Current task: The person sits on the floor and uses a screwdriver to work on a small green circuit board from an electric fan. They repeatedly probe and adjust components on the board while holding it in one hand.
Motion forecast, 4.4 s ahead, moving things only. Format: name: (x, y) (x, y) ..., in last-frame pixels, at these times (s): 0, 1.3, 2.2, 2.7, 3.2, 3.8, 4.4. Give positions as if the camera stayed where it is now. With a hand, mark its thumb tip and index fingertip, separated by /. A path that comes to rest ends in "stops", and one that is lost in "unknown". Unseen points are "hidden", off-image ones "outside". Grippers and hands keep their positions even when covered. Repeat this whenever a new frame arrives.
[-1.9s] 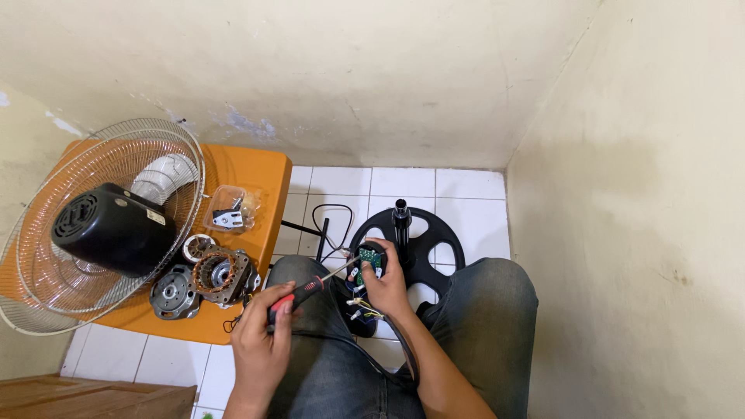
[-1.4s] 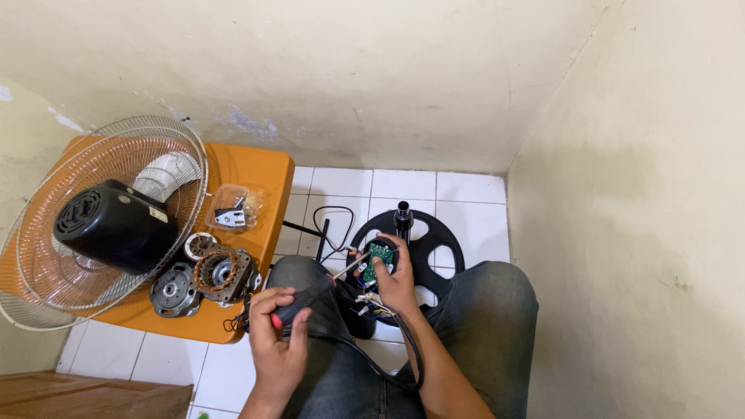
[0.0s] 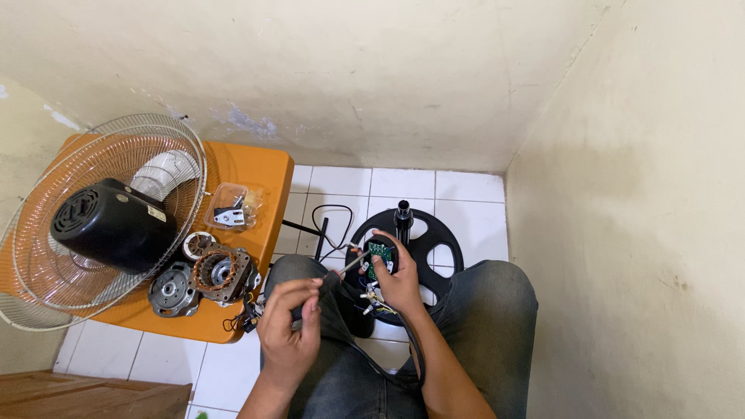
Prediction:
black and red screwdriver: (327, 283) (325, 278) (323, 276) (326, 275) (321, 276) (321, 274) (306, 278)
left hand: (317, 295)/(314, 291) (317, 293)/(301, 274) (301, 290)/(293, 274) (313, 290)/(303, 265) (291, 297)/(277, 275) (309, 291)/(293, 272) (286, 286)/(271, 278)

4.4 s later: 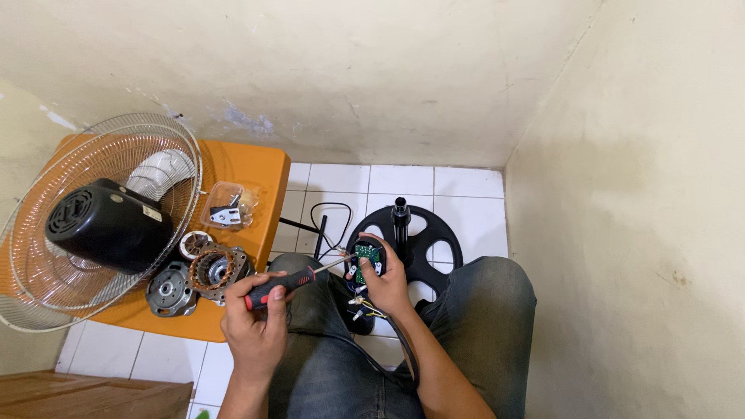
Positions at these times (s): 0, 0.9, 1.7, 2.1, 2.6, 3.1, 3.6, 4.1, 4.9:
black and red screwdriver: (299, 279) (313, 281) (322, 278) (317, 277) (319, 282) (316, 278) (313, 277) (315, 276) (305, 283)
left hand: (279, 288)/(264, 280) (296, 295)/(276, 288) (302, 303)/(287, 290) (288, 297)/(274, 279) (312, 302)/(288, 277) (289, 293)/(287, 273) (287, 297)/(274, 278) (293, 299)/(270, 278) (285, 296)/(270, 289)

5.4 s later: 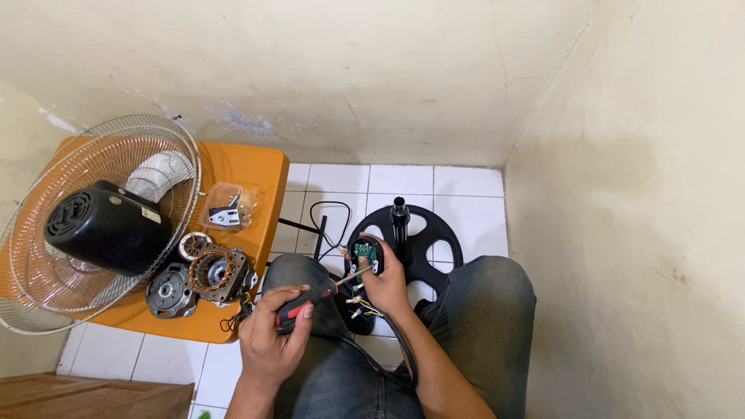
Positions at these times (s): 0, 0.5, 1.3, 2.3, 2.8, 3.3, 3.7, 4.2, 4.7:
black and red screwdriver: (322, 292) (314, 287) (321, 287) (321, 287) (322, 287) (321, 286) (315, 283) (315, 290) (305, 289)
left hand: (310, 305)/(292, 295) (293, 296)/(278, 288) (307, 304)/(292, 286) (304, 302)/(288, 282) (313, 301)/(294, 276) (309, 302)/(285, 280) (288, 299)/(270, 279) (301, 298)/(281, 289) (286, 300)/(265, 293)
right hand: (358, 257)/(359, 236) (354, 268)/(359, 232) (378, 251)/(361, 231) (380, 250)/(360, 231) (375, 251)/(357, 232) (376, 251)/(357, 233) (376, 251)/(357, 232) (377, 250)/(357, 233) (371, 255)/(363, 228)

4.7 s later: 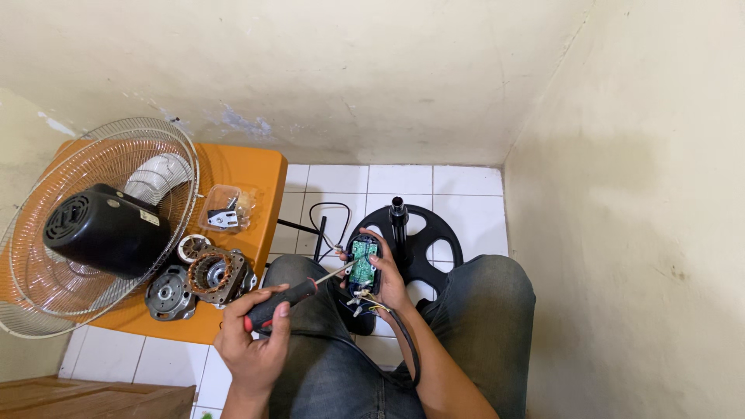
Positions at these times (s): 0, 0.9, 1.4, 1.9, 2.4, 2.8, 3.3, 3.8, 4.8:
green circuit board in black housing with wires: (363, 265) (368, 261) (368, 261) (370, 259) (369, 259) (371, 259) (369, 261) (374, 257) (376, 254)
left hand: (284, 301)/(264, 295) (293, 306)/(271, 302) (298, 305)/(275, 299) (292, 296)/(279, 274) (294, 295)/(287, 277) (292, 301)/(275, 279) (294, 302)/(272, 281) (288, 296)/(279, 272) (291, 292)/(277, 267)
right hand: (370, 256)/(362, 229) (356, 268)/(366, 230) (355, 267)/(367, 230) (359, 265)/(369, 229) (358, 265)/(369, 229) (359, 265)/(370, 228) (359, 264)/(369, 229) (366, 261)/(375, 226) (370, 261)/(380, 224)

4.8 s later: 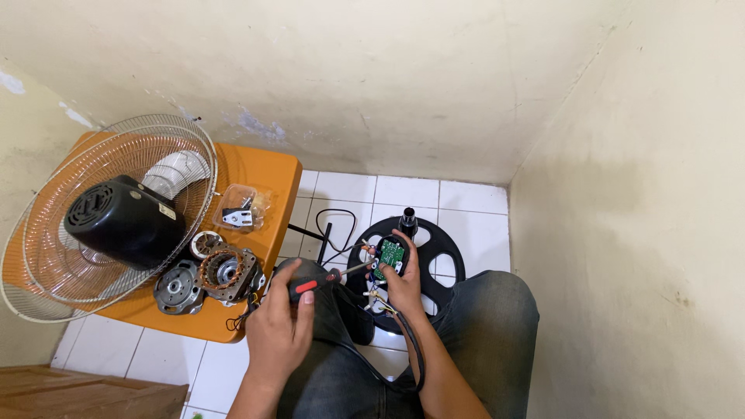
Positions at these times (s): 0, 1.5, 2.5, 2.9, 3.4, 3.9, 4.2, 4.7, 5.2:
left hand: (307, 291)/(295, 265) (309, 288)/(298, 270) (301, 286)/(293, 270) (312, 293)/(301, 270) (305, 290)/(297, 280) (303, 288)/(292, 279) (310, 288)/(298, 260) (312, 297)/(301, 269) (308, 291)/(297, 284)

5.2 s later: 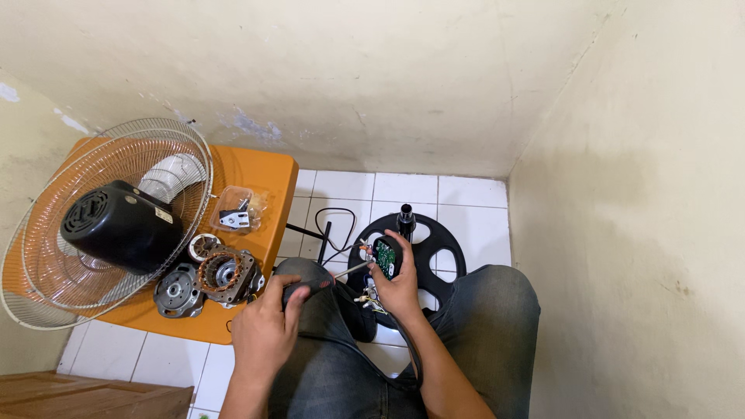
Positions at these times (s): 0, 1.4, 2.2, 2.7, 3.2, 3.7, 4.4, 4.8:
left hand: (304, 290)/(293, 283) (318, 305)/(311, 287) (311, 306)/(308, 283) (315, 299)/(314, 295) (323, 301)/(320, 281) (312, 308)/(312, 285) (323, 308)/(319, 287) (321, 309)/(317, 288)

